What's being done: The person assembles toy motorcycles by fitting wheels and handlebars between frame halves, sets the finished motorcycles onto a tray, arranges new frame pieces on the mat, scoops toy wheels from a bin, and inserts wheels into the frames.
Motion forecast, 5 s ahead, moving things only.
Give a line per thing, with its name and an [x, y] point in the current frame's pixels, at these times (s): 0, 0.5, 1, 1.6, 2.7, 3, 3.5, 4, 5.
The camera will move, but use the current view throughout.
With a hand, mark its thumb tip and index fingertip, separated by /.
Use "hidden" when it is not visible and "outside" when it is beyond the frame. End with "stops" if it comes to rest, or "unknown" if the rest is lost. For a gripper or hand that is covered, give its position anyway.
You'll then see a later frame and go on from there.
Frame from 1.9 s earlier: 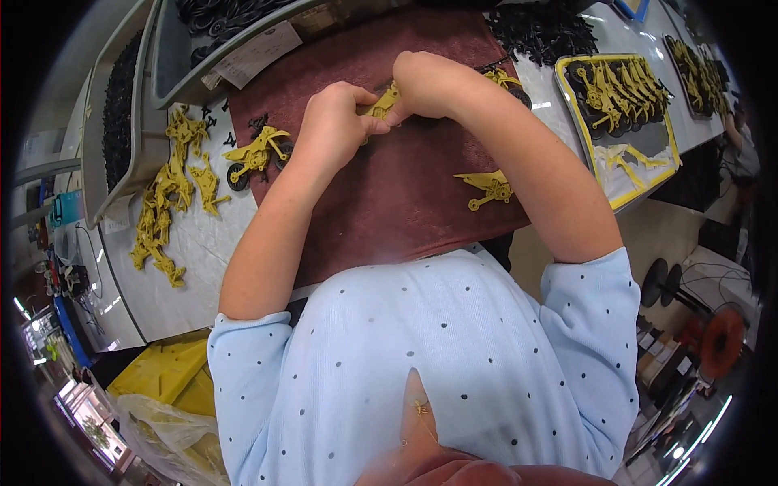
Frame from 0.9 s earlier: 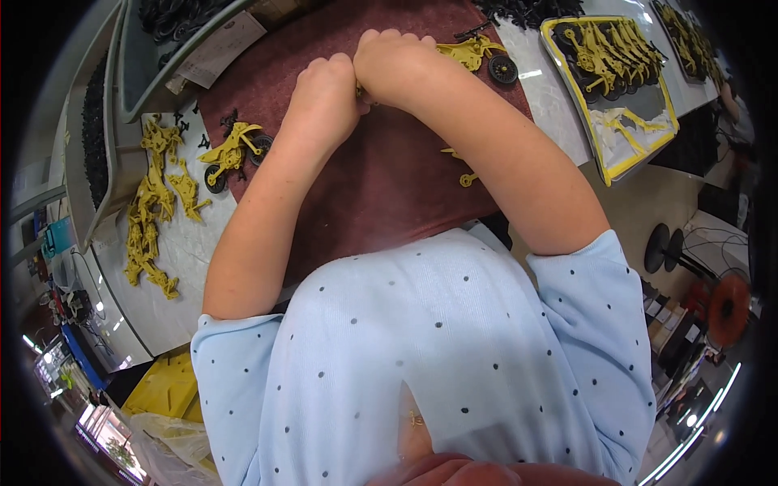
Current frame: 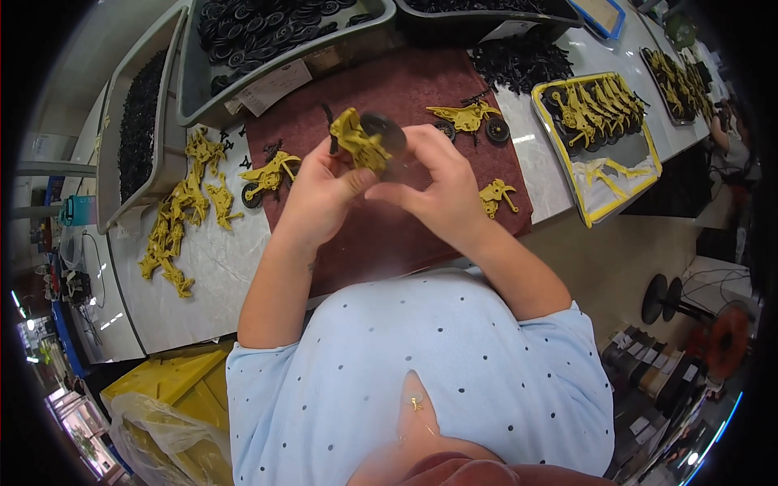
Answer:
yellow toy motorcycle: [362, 141] [375, 158] [367, 178] [361, 178] [372, 164] [381, 170] [388, 183] [408, 168] [387, 188]
left hand: [373, 170]/[374, 135] [370, 176]/[362, 143] [375, 195]/[362, 146] [370, 196]/[341, 150] [339, 164]/[358, 128] [352, 177]/[358, 131] [376, 195]/[361, 152] [383, 185]/[370, 146] [369, 211]/[368, 170]
right hand: [370, 195]/[382, 137] [386, 182]/[393, 148] [384, 208]/[389, 172] [379, 211]/[385, 173] [391, 220]/[403, 157] [389, 200]/[400, 160] [397, 207]/[414, 184] [429, 192]/[421, 165] [400, 214]/[405, 171]

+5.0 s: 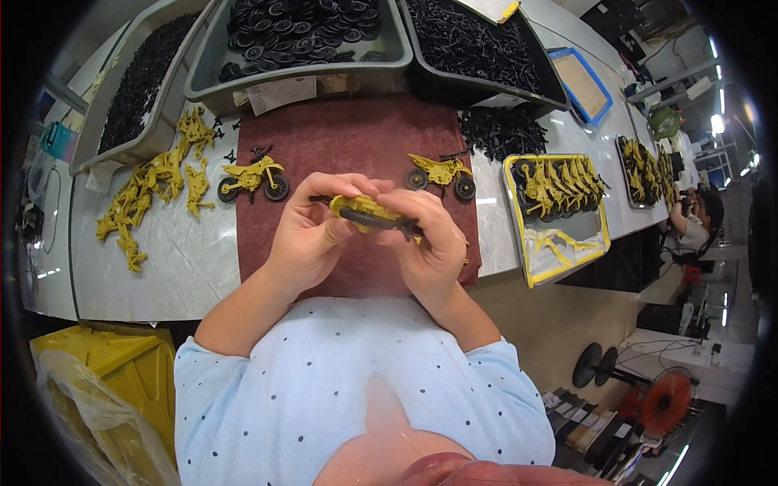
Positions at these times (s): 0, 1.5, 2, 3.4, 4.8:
yellow toy motorcycle: [368, 215] [374, 234] [376, 232] [358, 224] [320, 164]
yellow motorcycle frame half: [455, 244] [455, 244] [455, 244] [455, 244] [435, 251]
left hand: [350, 230]/[357, 195] [365, 226]/[358, 193] [357, 222]/[357, 195] [364, 228]/[351, 186] [376, 186]/[389, 157]
right hand: [374, 240]/[387, 205] [400, 233]/[407, 227] [399, 244]/[409, 222] [380, 249]/[387, 200] [447, 260]/[453, 228]

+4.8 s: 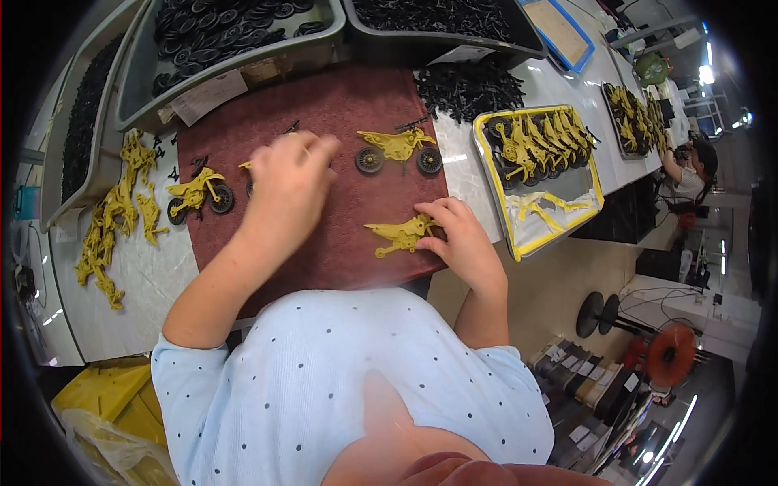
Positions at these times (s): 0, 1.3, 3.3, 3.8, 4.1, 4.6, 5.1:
yellow toy motorcycle: [258, 166] [278, 163] stops
yellow toy motorcycle: [399, 147] [411, 142] [403, 141] [396, 156] [404, 164] [401, 182] [386, 188]
yellow motorcycle frame half: [405, 234] [412, 137] [404, 138] [394, 158] [402, 165] [399, 183] hidden
left hand: [323, 177]/[331, 142] [386, 154]/[397, 131] [382, 154]/[388, 135] [380, 171]/[382, 145] [377, 175]/[385, 152] [370, 194]/[379, 169] [377, 226]/[380, 166]
right hand: [421, 240]/[422, 205] [417, 142]/[429, 122] [396, 147]/[422, 121] [410, 150]/[417, 141] [401, 174]/[413, 143] [394, 194]/[412, 164] [388, 216]/[401, 179]

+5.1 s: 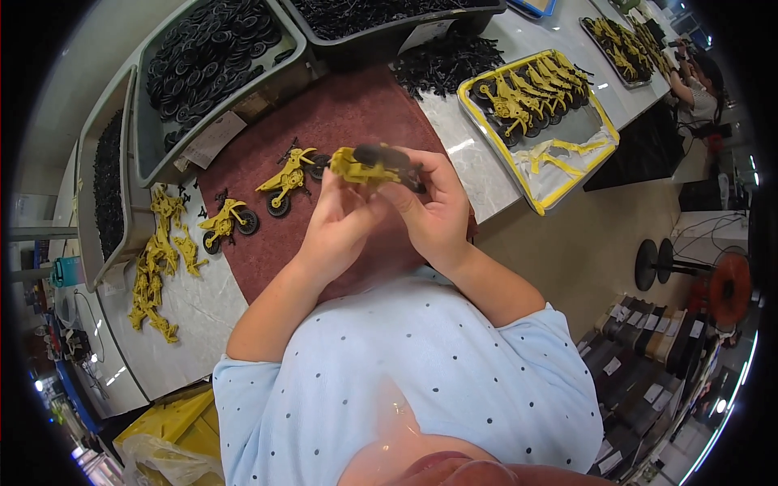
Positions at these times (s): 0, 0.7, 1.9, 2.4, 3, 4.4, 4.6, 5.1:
yellow toy motorcycle: [289, 177] [289, 177] [289, 177] [289, 177] [289, 177] [317, 177] [312, 180] [333, 170]
yellow toy motorcycle: [372, 168] [362, 188] [357, 187] [347, 205] [333, 149] [330, 167] [329, 170] [352, 160]
yellow toy motorcycle: [225, 220] [225, 220] [225, 220] [225, 220] [238, 212] [305, 192] [302, 195] [317, 183]
left hand: [375, 204]/[368, 152] [350, 212]/[352, 167] [340, 173]/[349, 165] [330, 222]/[328, 198] [230, 208]/[229, 183] [288, 206]/[274, 186] [286, 209]/[267, 192] [290, 203]/[267, 178]
right hand: [381, 192]/[388, 158] [367, 203]/[382, 177] [380, 184]/[374, 179] [367, 192]/[386, 145] [342, 148]/[345, 112] [303, 212]/[284, 154] [298, 213]/[289, 161] [316, 190]/[307, 146]

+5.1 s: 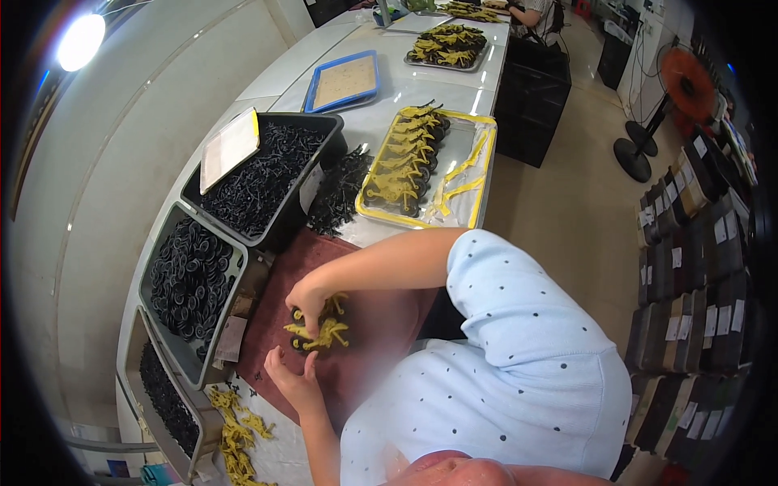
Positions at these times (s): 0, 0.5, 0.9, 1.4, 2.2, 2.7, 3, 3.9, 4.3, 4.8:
yellow toy motorcycle: [321, 318] [455, 126] [475, 113] [479, 124] [469, 115] [469, 115] hidden hidden hidden hidden
yellow toy motorcycle: [331, 304] [460, 115] [484, 104] [484, 113] [479, 103] [471, 88] [476, 125] [463, 124] [392, 188] hidden
yellow toy motorcycle: [319, 333] [454, 137] [474, 124] [479, 136] [470, 126] [470, 126] hidden hidden hidden hidden
left hand: [309, 356]/[280, 347] [284, 360]/[268, 352] [286, 362]/[277, 351] [287, 362]/[281, 351] [286, 360]/[286, 353] [289, 364]/[288, 356] [288, 362]/[288, 354] [289, 372]/[289, 362] [279, 376]/[278, 364] [257, 451]/[251, 445]
right hand: [319, 338]/[297, 313] [446, 134]/[435, 111] [472, 119]/[457, 103] [475, 130]/[464, 116] [477, 110]/[460, 100] [457, 84]/[444, 77] [465, 130]/[443, 110] [457, 138]/[452, 110] [347, 468]/[322, 469] [371, 469]/[334, 476]

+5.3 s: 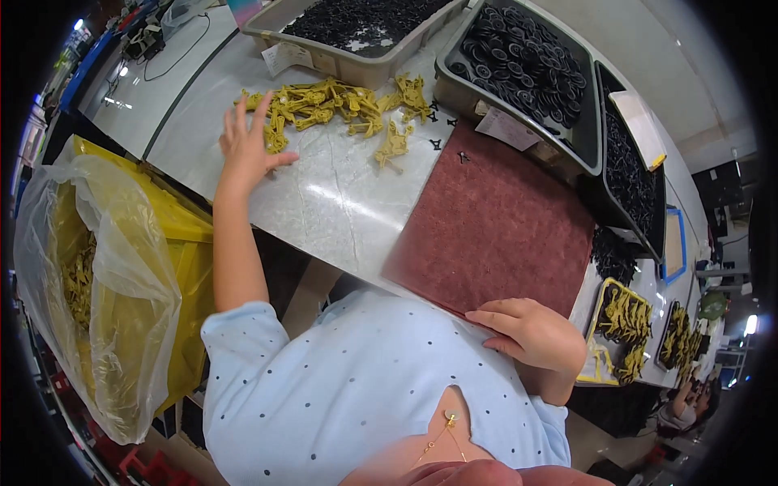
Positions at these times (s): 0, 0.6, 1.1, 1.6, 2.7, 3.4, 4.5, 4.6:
yellow motorcycle frame half: hidden hidden [442, 199] [454, 218] [452, 229] [417, 183] [427, 243] [427, 243]
yellow motorcycle frame half: hidden hidden [450, 202] [465, 221] [466, 232] [469, 216] [461, 201] [461, 201]
yellow motorcycle frame piece: hidden [388, 114] [388, 114] [388, 114] [388, 114] [388, 114] [392, 117] [414, 118]
left hand: [293, 149]/[270, 94] [365, 113]/[385, 101] [431, 225]/[440, 193] [469, 231]/[478, 189] [450, 237]/[467, 215] [421, 192]/[427, 160] [379, 121]/[398, 107] [404, 127]/[420, 104]
right hand: [492, 344]/[476, 316] [475, 306]/[466, 276] [446, 228]/[449, 199] [472, 233]/[475, 202] [464, 245]/[453, 217] [485, 234]/[480, 208] [491, 220]/[497, 196] [491, 212]/[497, 190]

